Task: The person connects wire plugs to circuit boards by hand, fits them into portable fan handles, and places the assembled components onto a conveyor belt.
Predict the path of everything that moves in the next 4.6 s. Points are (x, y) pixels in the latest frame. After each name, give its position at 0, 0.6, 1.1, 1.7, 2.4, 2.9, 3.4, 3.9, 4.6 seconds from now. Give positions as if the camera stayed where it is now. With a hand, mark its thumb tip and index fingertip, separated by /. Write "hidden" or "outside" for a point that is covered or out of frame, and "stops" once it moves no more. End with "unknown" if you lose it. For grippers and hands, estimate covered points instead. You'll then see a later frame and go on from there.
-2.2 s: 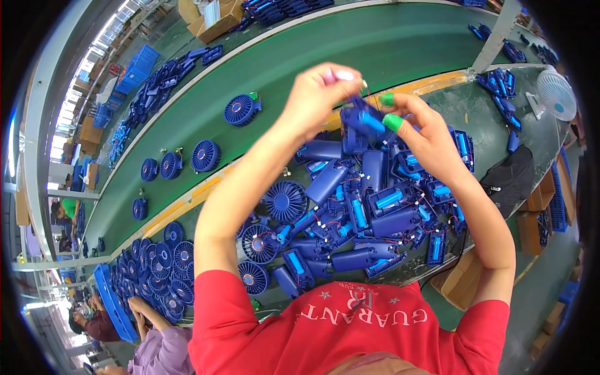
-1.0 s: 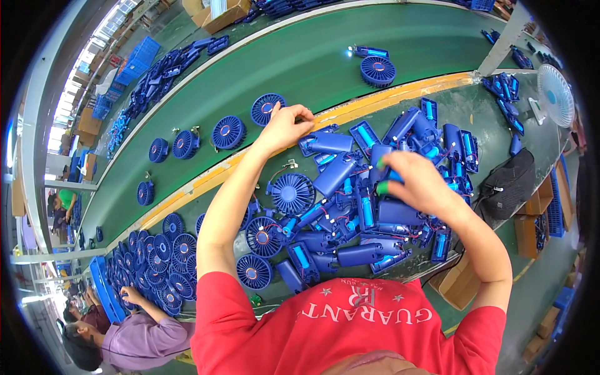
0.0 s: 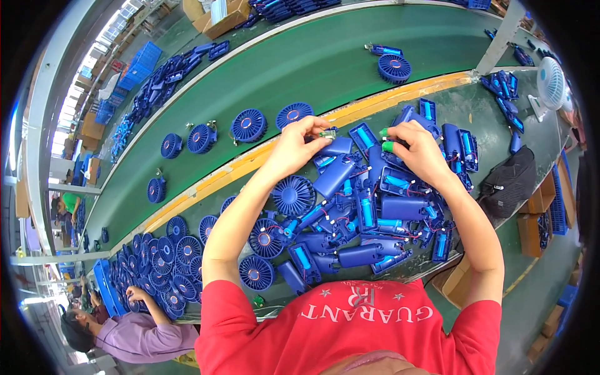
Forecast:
blue round fan head with circuit board: (294, 118) (309, 125) (338, 130) (350, 133) (350, 133) (351, 134) (353, 131) (350, 133) (376, 151)
left hand: (332, 148)/(330, 135) (341, 154)/(339, 142) (361, 169)/(362, 153) (365, 170)/(366, 156) (368, 174)/(369, 159) (370, 179)/(374, 164) (370, 177)/(373, 164) (370, 178)/(373, 164) (397, 201)/(401, 181)
right hand: (391, 156)/(388, 142) (393, 156)/(390, 149) (384, 162)/(379, 168) (383, 177)/(377, 175) (385, 172)/(381, 171) (385, 174)/(385, 180) (382, 174)/(382, 181) (386, 177)/(381, 182) (416, 204)/(412, 192)

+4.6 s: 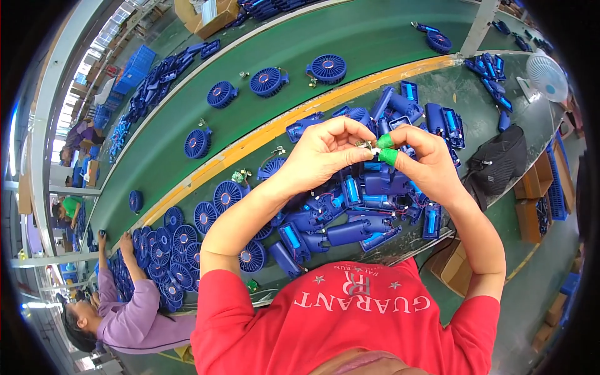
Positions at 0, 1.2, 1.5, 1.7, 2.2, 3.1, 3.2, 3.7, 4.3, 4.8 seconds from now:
blue round fan head with circuit board: (352, 120) (357, 151) (384, 84) (405, 63) (416, 59) stops
blue fan handle with battery: hidden (398, 157) (405, 51) (410, 46) (462, 39) stops
blue round fan head with circuit board: (328, 68) (328, 68) (328, 68) (328, 68) (378, 48) (413, 161) (425, 164) (447, 156) (431, 134) (412, 62)
blue fan handle with battery: hidden hidden hidden hidden (426, 129) (437, 153) (442, 157) (450, 167) (446, 140) (421, 44)
blue round fan head with circuit board: (266, 82) (266, 82) (266, 82) (266, 82) (266, 82) (266, 82) (266, 82) (266, 82) (266, 82) (369, 35)
left hand: (371, 160)/(374, 143) (380, 127)/(380, 118) (353, 83)/(356, 75) (360, 75)/(361, 67) (372, 71)/(373, 64) (429, 129)/(431, 115) (437, 134)/(438, 119) (451, 134)/(451, 124) (444, 115)/(443, 109) (403, 43)/(402, 42)
right hand: (391, 163)/(387, 153) (399, 123)/(398, 125) (413, 25)/(406, 25) (417, 43)/(410, 34) (433, 107)/(431, 97) (437, 134)/(428, 129) (447, 135)/(436, 130) (462, 131)/(451, 133) (453, 115)/(447, 125) (430, 29)/(430, 36)

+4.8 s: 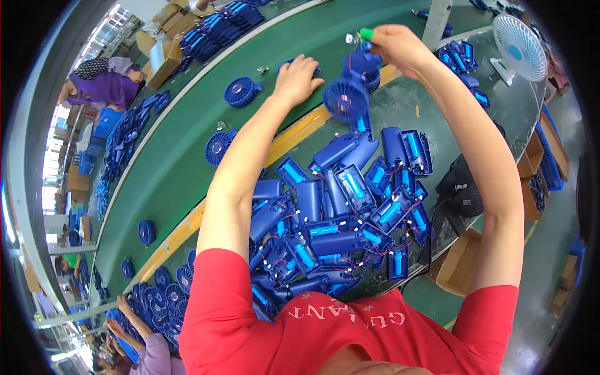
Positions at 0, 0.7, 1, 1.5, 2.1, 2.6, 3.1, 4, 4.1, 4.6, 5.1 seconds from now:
blue round fan head with circuit board: (345, 98) (338, 84) stops
blue fan handle with battery: (362, 62) (381, 103) stops
blue round fan head with circuit board: (295, 69) (273, 132) (330, 165) (327, 245) (336, 259) (334, 246) (328, 124) (360, 64) stops
blue fan handle with battery: hidden (429, 198) (391, 258) (370, 332) (363, 332) (367, 268) (354, 93) (394, 82) stops
blue round fan head with circuit board: (241, 92) (241, 92) (241, 92) (241, 92) (241, 92) (241, 92) (241, 92) (232, 127) (240, 136) (271, 245) (263, 227)
blue fan handle with battery: hidden hidden hidden hidden hidden hidden (414, 153) (420, 157) (420, 157) (381, 197) (337, 250)
left hand: (337, 70)/(337, 66) (289, 126)/(288, 112) (333, 156)/(321, 150) (356, 205)/(364, 184) (360, 208)/(368, 192) (352, 187)/(356, 174) (302, 75)/(307, 63) (255, 143)/(256, 136) (262, 145)/(263, 138) (306, 195)/(313, 180) (304, 226)/(315, 204)
right hand: (368, 42)/(370, 50) (421, 160)/(410, 154) (407, 172)/(395, 163) (394, 209)/(381, 207) (391, 208)/(381, 211) (368, 188)/(365, 192) (355, 73)/(353, 77) (427, 130)/(431, 132) (418, 134)/(420, 134) (373, 177)/(366, 172) (327, 232)/(329, 226)

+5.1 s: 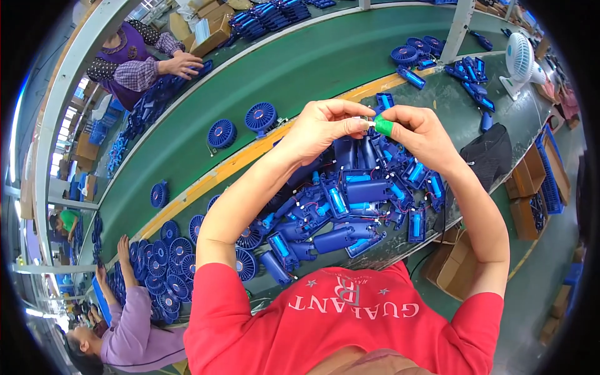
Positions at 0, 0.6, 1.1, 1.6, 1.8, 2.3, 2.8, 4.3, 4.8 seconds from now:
blue round fan head with circuit board: (341, 116) (333, 109) (362, 40) stops
blue fan handle with battery: (389, 152) (357, 80) (377, 53) stops
blue round fan head with circuit board: (261, 117) (261, 117) (254, 104) (269, 112) (285, 131) (291, 176) (288, 173) (297, 109) (311, 55)
blue fan handle with battery: hidden hidden (363, 149) (339, 158) (358, 144) (354, 158) (342, 152) (315, 105) (319, 59)
left hand: (365, 130)/(372, 120) (318, 92)/(317, 87) (293, 111)/(292, 107) (283, 103)/(277, 101) (296, 101)/(288, 96) (324, 126)/(320, 119) (327, 128)/(334, 117) (318, 99)/(319, 93) (287, 110)/(289, 106)
right hand: (385, 132)/(383, 136) (347, 69)/(344, 75) (354, 70)/(349, 61) (355, 131)/(352, 128) (373, 118)/(369, 118) (359, 133)/(350, 130) (353, 123)/(348, 127) (331, 91)/(333, 100) (345, 65)/(346, 59)

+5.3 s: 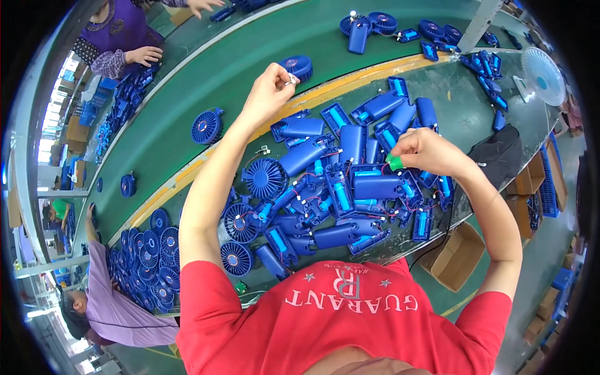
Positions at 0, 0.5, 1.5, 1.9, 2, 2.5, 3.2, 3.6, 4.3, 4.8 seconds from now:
blue round fan head with circuit board: (295, 68) (317, 131) (276, 209) (298, 153) (302, 144) (314, 114) (270, 70) stops
blue fan handle with battery: (373, 172) (374, 157) (329, 200) (322, 200) (324, 184) (342, 95) (295, 63) stops
blue round fan head with circuit board: (206, 127) (206, 127) (206, 127) (206, 127) (206, 127) (206, 127) (253, 102) (223, 126) (201, 145) (204, 145)
left hand: (293, 93)/(287, 90) (318, 105)/(310, 97) (336, 142)/(341, 127) (333, 143)/(336, 129) (332, 140)/(335, 126) (330, 79)/(327, 72) (285, 82)/(282, 68) (267, 104)/(264, 89) (256, 128)/(253, 116) (252, 133)/(250, 124)
right hand: (401, 169)/(397, 164) (401, 126)/(394, 120) (359, 139)/(355, 145) (351, 142)/(353, 149) (351, 138)/(354, 147) (353, 78)/(349, 75) (347, 154)/(343, 142) (349, 152)/(349, 146) (335, 164)/(335, 158) (347, 122)/(344, 114)

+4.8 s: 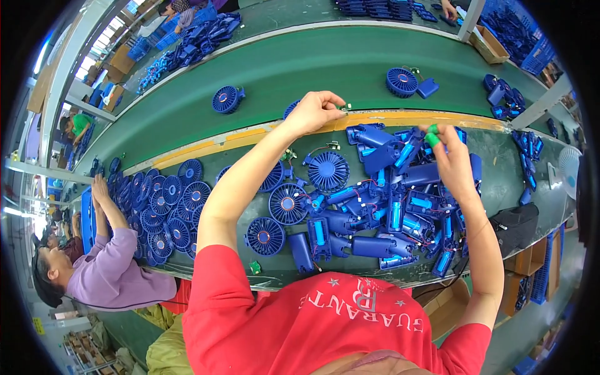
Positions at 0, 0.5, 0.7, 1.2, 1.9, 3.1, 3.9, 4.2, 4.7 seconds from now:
blue round fan head with circuit board: (297, 112) (342, 119) hidden hidden hidden (386, 159) (384, 154) (373, 142) (397, 63)
blue fan handle with battery: (419, 173) (420, 170) (420, 170) (408, 171) (418, 172) (422, 174) (419, 170) (396, 133) (382, 70)
left hand: (346, 122)/(345, 114) (366, 121)/(366, 112) (371, 124)/(371, 113) (374, 127)/(369, 121) (386, 135)/(392, 123) (406, 151)/(412, 143) (402, 143)/(404, 135) (390, 107)/(389, 102) (333, 91)/(330, 79)
right hand: (436, 147)/(435, 140) (441, 147)/(439, 141) (441, 153)/(440, 140) (422, 160)/(419, 151) (431, 159)/(425, 153) (425, 151)/(420, 158) (411, 143)/(413, 151) (402, 103)/(400, 105) (411, 81)/(412, 69)

